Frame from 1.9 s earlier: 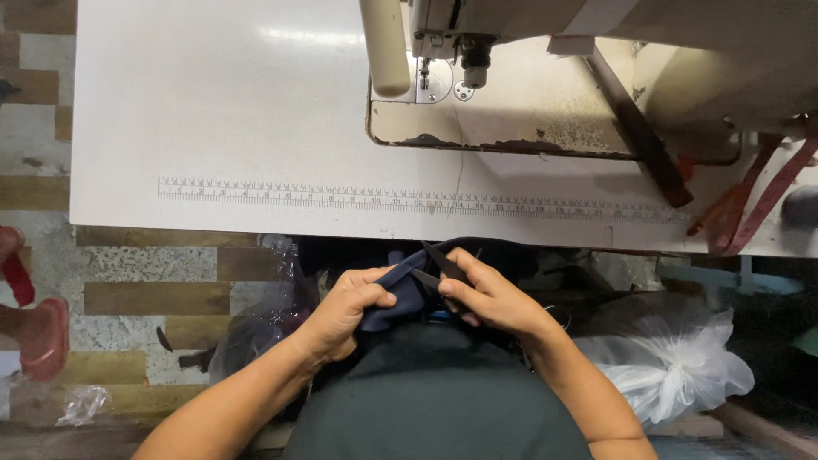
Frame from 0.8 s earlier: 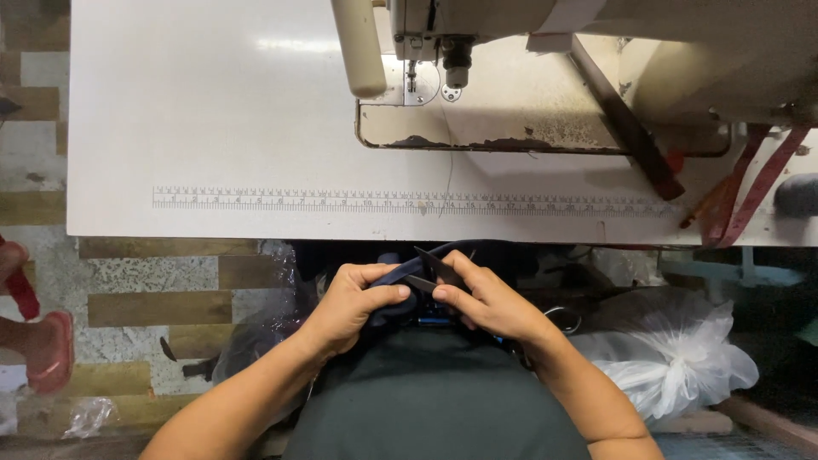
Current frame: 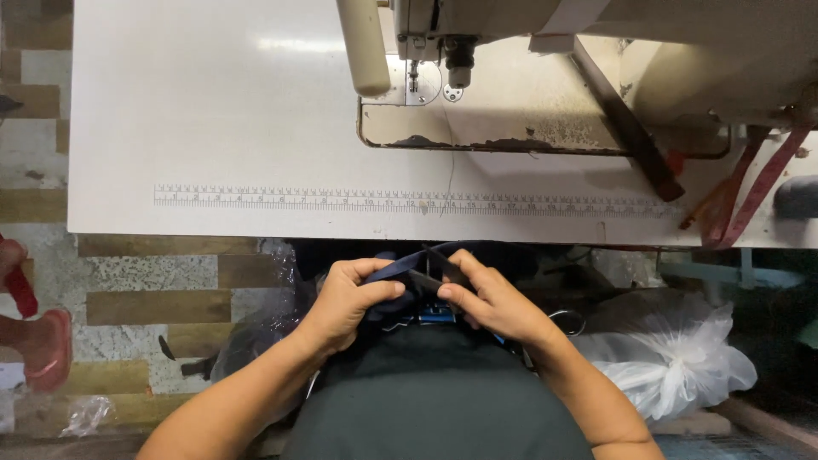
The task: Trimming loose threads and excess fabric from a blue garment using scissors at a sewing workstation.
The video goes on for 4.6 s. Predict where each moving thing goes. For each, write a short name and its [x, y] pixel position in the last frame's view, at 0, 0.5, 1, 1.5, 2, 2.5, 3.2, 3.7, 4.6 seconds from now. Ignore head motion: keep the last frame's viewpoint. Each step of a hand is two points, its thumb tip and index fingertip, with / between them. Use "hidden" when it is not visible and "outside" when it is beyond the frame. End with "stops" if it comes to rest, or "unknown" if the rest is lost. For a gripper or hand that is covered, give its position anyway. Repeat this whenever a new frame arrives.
navy blue garment: [403, 281] [402, 287] [402, 292] [410, 278] [415, 280] [412, 283] [416, 270] [415, 275] [423, 280]
black metal scissors: [450, 280] [456, 275] [458, 278] [457, 287] [457, 288] [458, 286] [463, 280] stops
left hand: [409, 290]/[410, 268] [397, 303]/[411, 273] [390, 311]/[411, 273] [414, 279]/[416, 263] [425, 292]/[421, 274] [413, 300]/[417, 285] [427, 280]/[422, 267] [417, 288]/[418, 273] [424, 292]/[435, 270]
right hand: [440, 290]/[441, 286] [444, 285]/[443, 283] [448, 285]/[446, 286] [448, 292]/[449, 293] [449, 297]/[450, 297] [450, 293]/[449, 292] [454, 289]/[455, 287] stops

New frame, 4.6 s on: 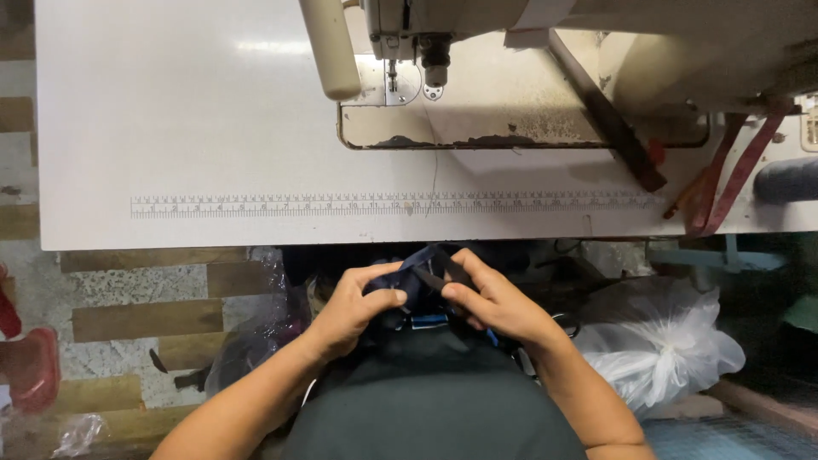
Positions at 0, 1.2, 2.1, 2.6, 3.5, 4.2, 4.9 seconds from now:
navy blue garment: [409, 279] [405, 277] [404, 275] [407, 273] [405, 285] [424, 270] [295, 320]
black metal scissors: [454, 279] [454, 277] [450, 282] [449, 279] [450, 279] [469, 279] [506, 227]
left hand: [410, 290]/[421, 267] [401, 294]/[412, 268] [391, 305]/[398, 280] [420, 287]/[428, 268] [418, 289]/[426, 267] [430, 250]/[429, 255] [80, 370]/[99, 393]
right hand: [446, 284]/[443, 282] [444, 285]/[443, 285] [438, 290]/[441, 283] [442, 291]/[442, 286] [442, 286]/[443, 289] [439, 289]/[468, 270] [480, 223]/[520, 202]

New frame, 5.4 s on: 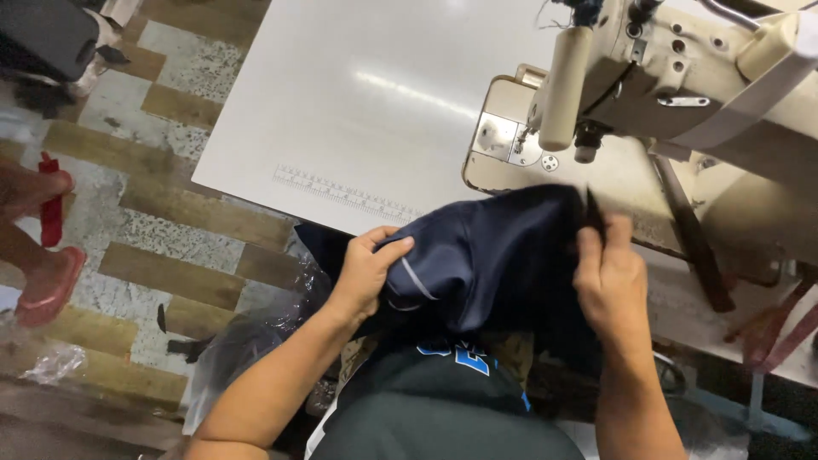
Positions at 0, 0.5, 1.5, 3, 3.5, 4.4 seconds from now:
navy blue garment: [492, 266] [514, 264] [483, 253] [454, 296] [453, 301] [455, 305]
black metal scissors: [597, 227] [659, 298] [468, 259] [481, 279] [484, 285] [486, 288]
left hand: [412, 241]/[411, 237] [442, 225]/[443, 221] [443, 251]/[442, 241] [448, 284]/[459, 263] [441, 279]/[449, 267] [442, 290]/[455, 274]
right hand: [585, 234]/[593, 215] [624, 297]/[637, 276] [459, 267]/[456, 255] [473, 285]/[467, 270] [474, 293]/[470, 279] [477, 294]/[474, 282]

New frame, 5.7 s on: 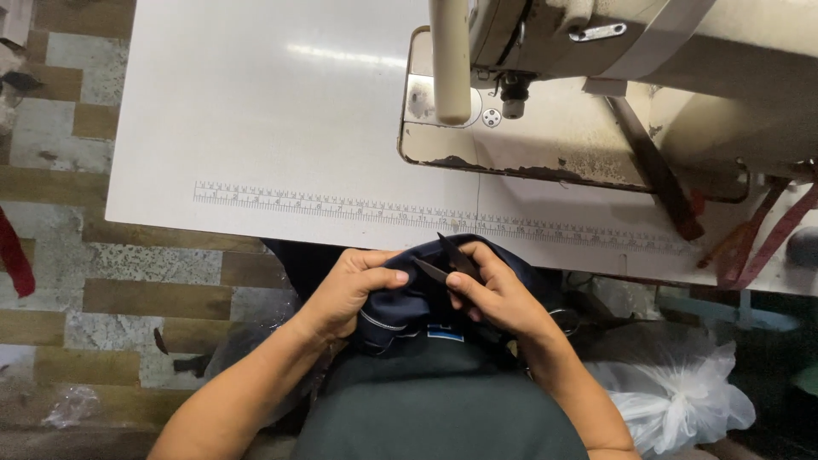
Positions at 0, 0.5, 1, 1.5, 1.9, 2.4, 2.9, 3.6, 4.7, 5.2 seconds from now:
navy blue garment: [412, 300] [417, 295] [418, 296] [414, 296] [414, 292] [416, 297] [417, 297] [415, 300] [432, 289] [427, 323]
black metal scissors: [459, 270] [465, 267] [456, 273] [455, 273] [466, 265] [461, 272] [464, 270] [469, 273] [492, 298] [516, 301]
left hand: [409, 278]/[419, 254] [396, 271]/[410, 252] [417, 278]/[421, 259] [409, 288]/[419, 260] [401, 292]/[413, 261] [435, 275]/[439, 260] [415, 279]/[427, 254] [408, 288]/[426, 258] [432, 259]/[442, 248] [400, 399]/[421, 391]
right hand: [449, 275]/[444, 261] [455, 277]/[449, 265] [444, 285]/[444, 273] [447, 281]/[443, 273] [454, 273]/[449, 265] [451, 280]/[449, 272] [455, 278]/[451, 271] [459, 279]/[454, 272] [474, 315]/[487, 289] [504, 310]/[525, 291]

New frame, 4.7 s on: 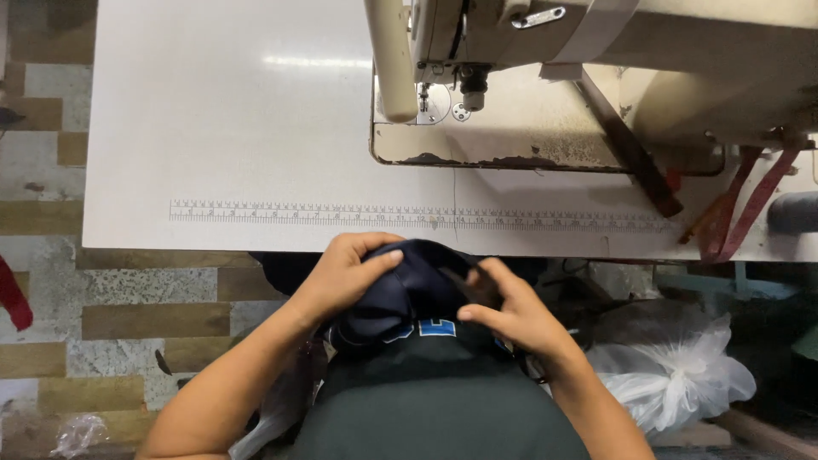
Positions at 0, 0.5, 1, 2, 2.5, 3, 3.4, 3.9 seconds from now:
navy blue garment: [409, 287] [408, 322] [389, 208] [412, 243] [400, 215] [405, 211] [414, 209] [408, 212]
black metal scissors: [473, 291] [502, 292] [512, 232] [352, 166] [384, 222] [382, 249] stops
left hand: [406, 257]/[416, 246] [363, 400]/[390, 391] [219, 174]/[232, 151] [369, 253]/[366, 247] [342, 248]/[332, 241] [350, 256]/[341, 242] [355, 262]/[349, 243] [339, 259]/[338, 241]
right hand: [456, 310]/[467, 283] [492, 302]/[510, 282] [479, 247]/[529, 208] [355, 177]/[358, 164] [381, 235]/[379, 224] [374, 264]/[375, 252] stops

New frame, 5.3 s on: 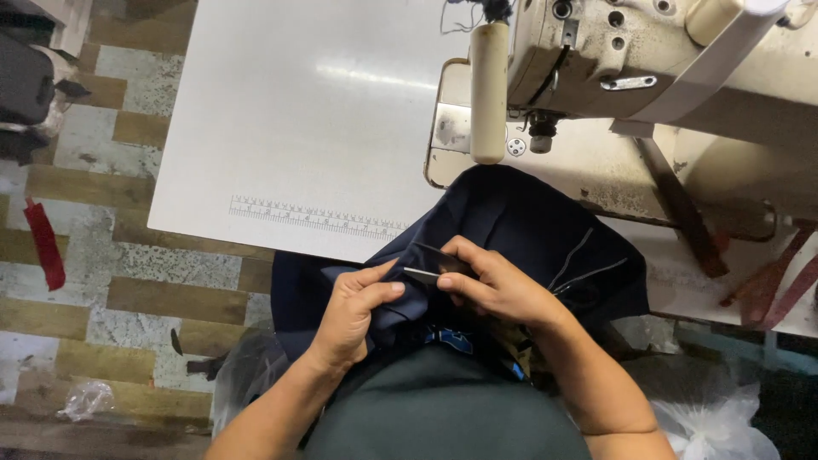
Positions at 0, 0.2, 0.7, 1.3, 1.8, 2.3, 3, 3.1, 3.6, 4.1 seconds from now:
navy blue garment: [473, 243] [476, 241] [476, 244] [472, 254] [470, 256] [465, 264] stops
left hand: [404, 285]/[410, 257] [393, 270]/[407, 248] [415, 279]/[420, 255] [414, 276]/[411, 266] [424, 274]/[423, 254] [418, 291]/[423, 264] [417, 274]/[418, 255] [415, 274]/[417, 252] [417, 279]/[418, 257] [422, 285]/[424, 258]

